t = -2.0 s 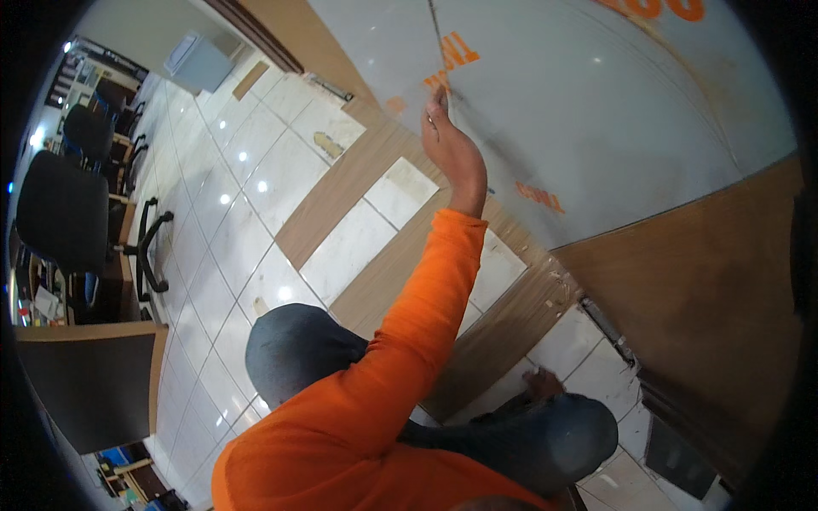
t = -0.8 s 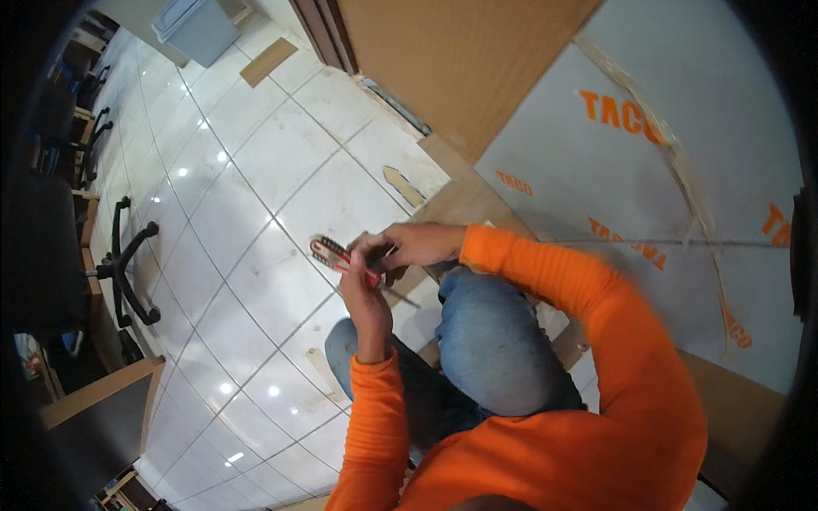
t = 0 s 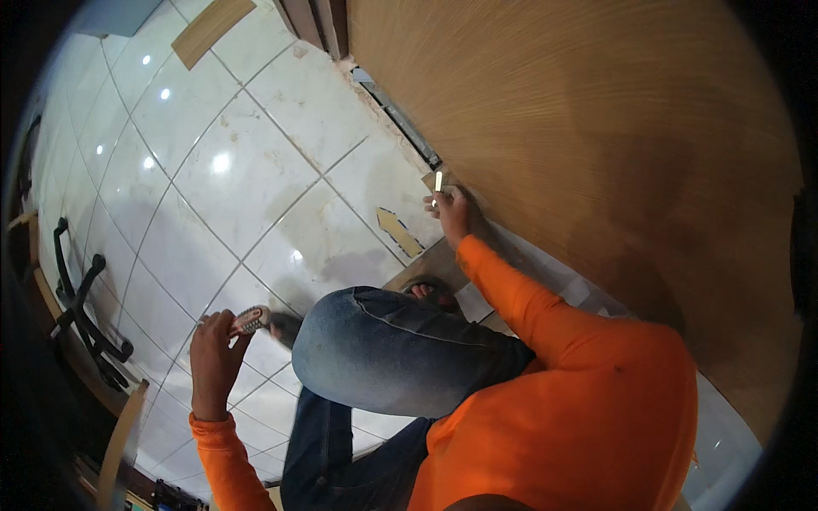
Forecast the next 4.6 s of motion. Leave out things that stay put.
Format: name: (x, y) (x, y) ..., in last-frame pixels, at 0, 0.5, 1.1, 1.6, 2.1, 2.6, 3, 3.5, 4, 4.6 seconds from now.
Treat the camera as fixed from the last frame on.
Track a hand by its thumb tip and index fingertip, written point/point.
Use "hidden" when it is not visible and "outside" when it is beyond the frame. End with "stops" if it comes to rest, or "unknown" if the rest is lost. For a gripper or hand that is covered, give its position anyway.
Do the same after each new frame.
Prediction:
red and white flag-patterned screwdriver: (243, 323) (322, 232) (319, 212) (320, 209) (321, 205) stops
small silver open-end wrench: (437, 188) (442, 184) (434, 159) (443, 177) (437, 175) (433, 171) (425, 151) (443, 176) (440, 178) (425, 150)
left hand: (246, 332)/(231, 333) (318, 240)/(314, 229) (321, 224)/(318, 206) (321, 223)/(317, 203) (328, 217)/(321, 200) stops
right hand: (435, 191)/(432, 192) (439, 182)/(442, 174) (433, 164)/(437, 162) (442, 185)/(440, 172) (435, 178)/(437, 170) (433, 180)/(433, 168) (420, 158)/(425, 158) (442, 175)/(439, 174) (439, 175)/(440, 170) (420, 157)/(423, 158)

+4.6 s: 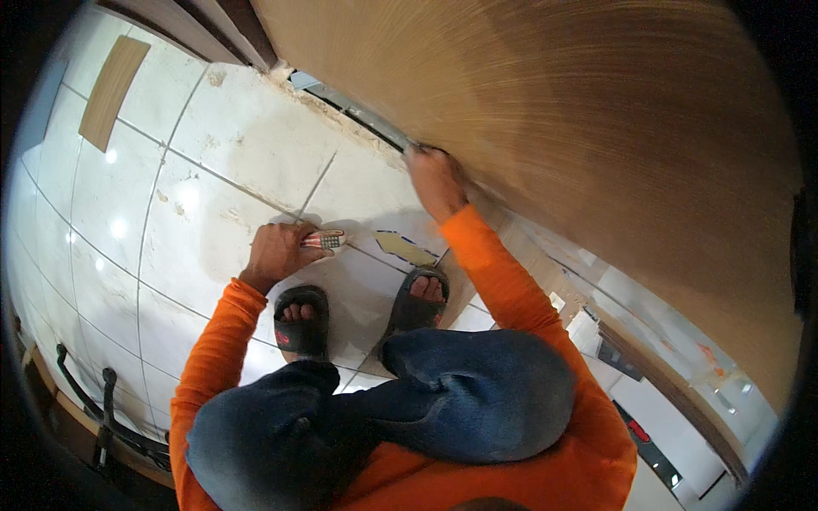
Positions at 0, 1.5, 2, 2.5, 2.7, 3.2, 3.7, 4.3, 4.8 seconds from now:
small silver open-end wrench: (413, 147) (410, 145) (430, 178) (437, 170) (442, 179) (444, 176) (447, 184) (439, 176) (384, 137)
right hand: (409, 157)/(411, 156) (412, 154)/(412, 155) (424, 178)/(428, 169) (430, 169)/(431, 158) (437, 176)/(435, 170) (442, 175)/(436, 167) (442, 182)/(437, 174) (443, 179)/(443, 170) (367, 134)/(368, 126)

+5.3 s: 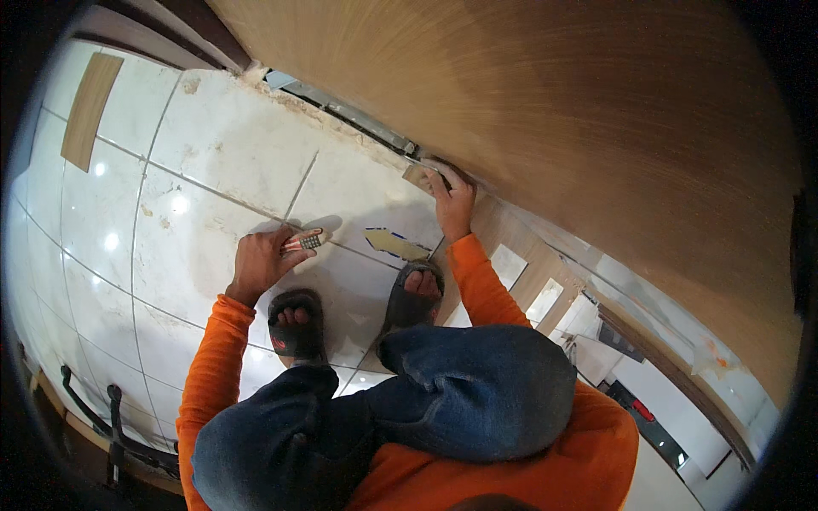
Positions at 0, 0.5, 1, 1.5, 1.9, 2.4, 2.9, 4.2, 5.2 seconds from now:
small silver open-end wrench: (435, 172) (434, 173) (428, 169) (409, 166) (435, 171) (429, 173) (430, 174) (410, 161) (430, 171)
left hand: (310, 254)/(292, 235) (310, 253)/(291, 234) (310, 252)/(289, 238) (300, 263)/(280, 253) (297, 256)/(275, 249) stops
right hand: (430, 173)/(428, 165) (431, 173)/(431, 163) (427, 172)/(427, 164) (402, 163)/(397, 154) (429, 170)/(429, 162) (425, 174)/(424, 166) (427, 176)/(427, 166) (403, 165)/(405, 155) (424, 172)/(420, 167)

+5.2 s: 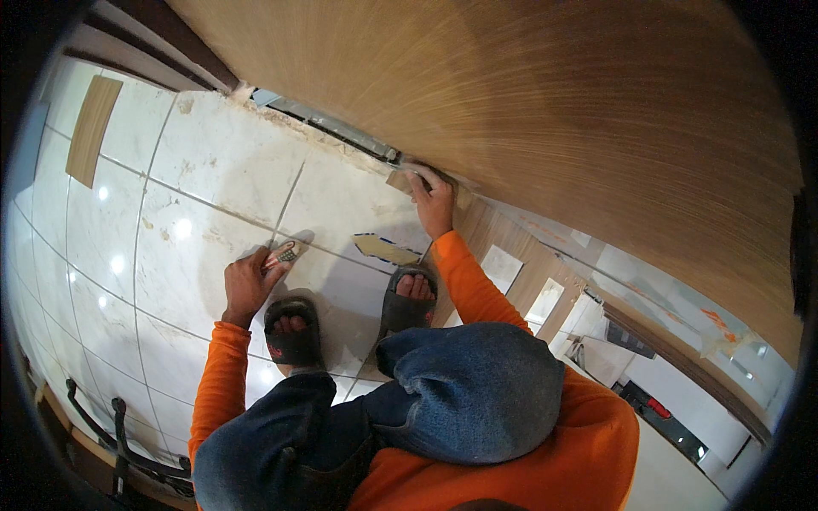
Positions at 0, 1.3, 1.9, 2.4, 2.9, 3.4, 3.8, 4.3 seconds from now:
small silver open-end wrench: (414, 174) (410, 173) (390, 159) (383, 157) (395, 161) (407, 165) (401, 168) (406, 174)
right hand: (408, 175)/(404, 171) (410, 174)/(409, 168) (386, 165)/(392, 161) (380, 163)/(387, 158) (372, 150)/(374, 150) (402, 166)/(403, 159) (397, 173)/(397, 164) (403, 179)/(399, 169)

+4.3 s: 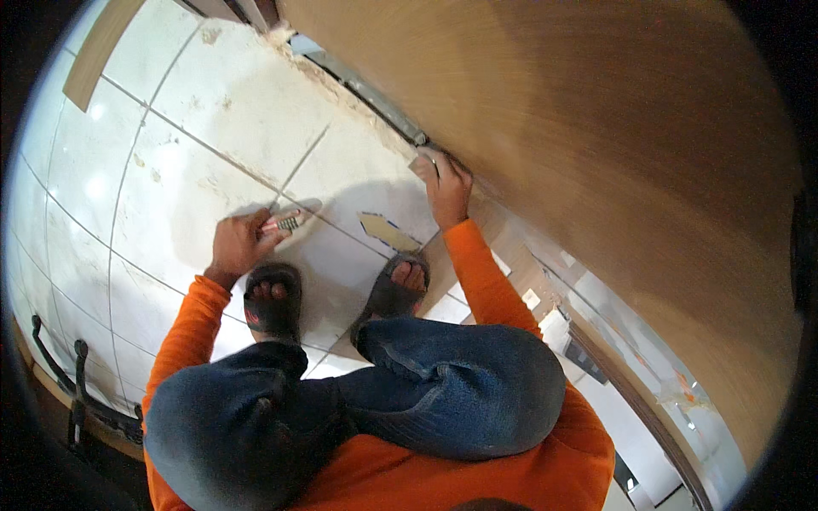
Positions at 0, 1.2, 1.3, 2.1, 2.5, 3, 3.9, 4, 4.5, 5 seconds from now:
red and white flag-patterned screwdriver: (275, 225) (278, 216) (278, 218) (269, 223) (269, 222) (271, 223) (266, 226) (270, 226) (266, 229) (277, 252)
left hand: (283, 233)/(266, 221) (285, 215)/(267, 204) (281, 215)/(263, 207) (272, 227)/(254, 222) (273, 230)/(255, 223) (276, 234)/(257, 228) (275, 235)/(258, 229) (276, 235)/(258, 229) (273, 237)/(255, 231) (272, 255)/(270, 232)
right hand: (426, 164)/(424, 153) (397, 122)/(411, 123) (396, 123)/(405, 124) (436, 154)/(438, 145) (433, 157)/(433, 148) (427, 156)/(426, 147) (436, 159)/(432, 152) (436, 159)/(433, 152) (429, 154)/(426, 146) (432, 164)/(432, 148)

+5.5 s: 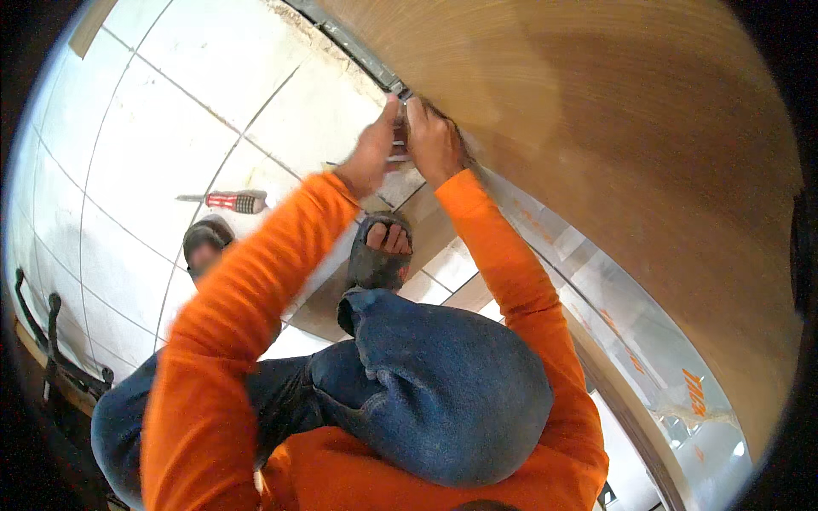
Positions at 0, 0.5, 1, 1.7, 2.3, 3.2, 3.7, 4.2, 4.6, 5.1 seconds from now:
small silver open-end wrench: (404, 109) (366, 101) (319, 94) (410, 112) (397, 106) (405, 109) (396, 112) (396, 105) (407, 115) (422, 127)
left hand: (388, 98)/(409, 124) (211, 30)/(242, 15) (327, 118)/(348, 122) (375, 130)/(369, 138) (367, 135)/(367, 144) (381, 123)/(386, 130) (383, 112)/(398, 121) (390, 105)/(411, 100) (231, 63)/(261, 54) (380, 139)/(391, 147)
right hand: (408, 116)/(414, 113) (220, 48)/(226, 35) (336, 108)/(341, 98) (407, 118)/(403, 109) (393, 106)/(394, 101) (403, 109)/(402, 103) (396, 113)/(397, 101) (400, 113)/(400, 100) (240, 68)/(242, 61) (415, 125)/(414, 118)

